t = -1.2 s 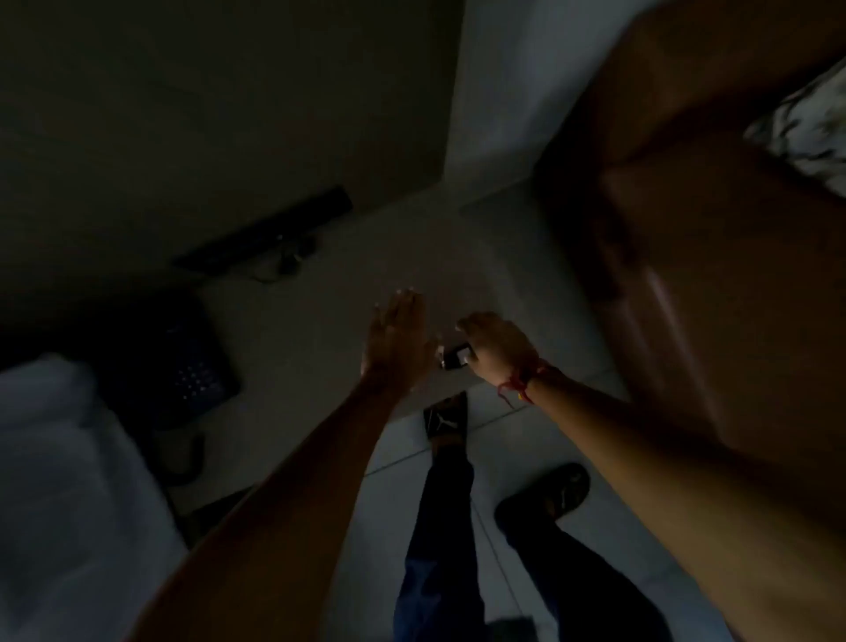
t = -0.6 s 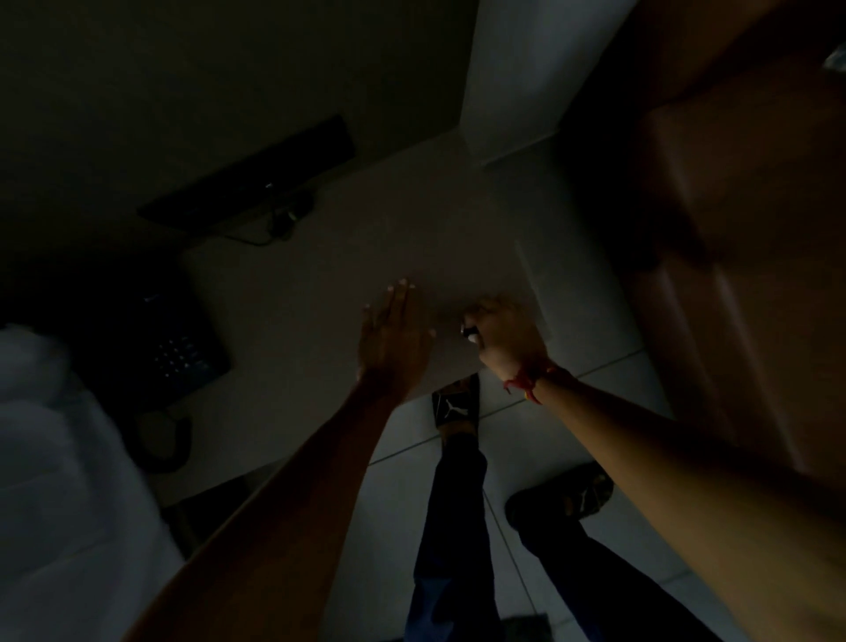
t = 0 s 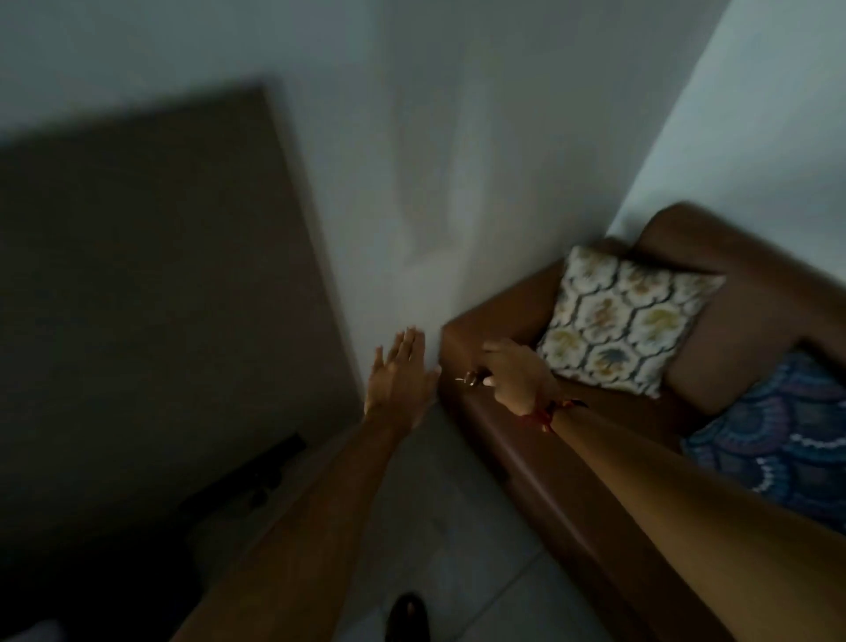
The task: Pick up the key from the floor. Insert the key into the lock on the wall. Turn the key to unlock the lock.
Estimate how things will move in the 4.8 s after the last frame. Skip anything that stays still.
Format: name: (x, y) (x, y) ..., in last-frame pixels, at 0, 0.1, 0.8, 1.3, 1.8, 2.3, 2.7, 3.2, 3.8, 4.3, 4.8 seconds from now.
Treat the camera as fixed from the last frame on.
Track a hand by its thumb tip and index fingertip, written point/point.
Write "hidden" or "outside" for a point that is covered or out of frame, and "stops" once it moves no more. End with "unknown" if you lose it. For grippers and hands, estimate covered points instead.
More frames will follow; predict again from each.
key with black key tag: (473, 379) (510, 350) hidden hidden hidden hidden hidden hidden hidden hidden hidden
left hand: (433, 363)/(416, 327) (486, 314)/(466, 273) unknown
right hand: (495, 379)/(479, 370) (549, 338)/(528, 323) unknown

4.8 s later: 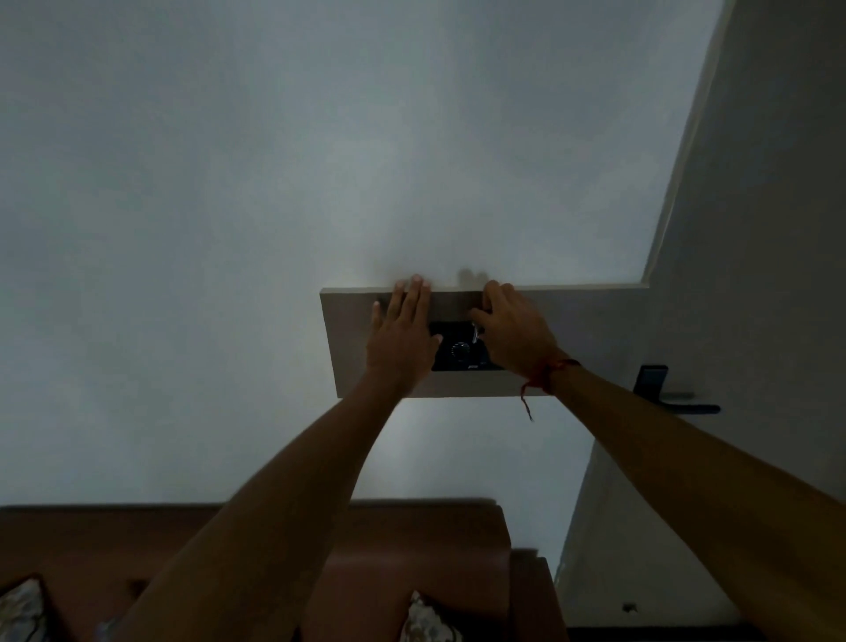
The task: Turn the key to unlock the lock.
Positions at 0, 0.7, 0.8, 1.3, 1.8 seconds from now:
key with black key tag: (477, 330) (496, 323) (499, 325) (495, 328) (493, 332)
right hand: (483, 332)/(481, 319) (532, 334)/(529, 318) (544, 335)/(538, 317) (494, 310)/(497, 310) (497, 312)/(501, 324)

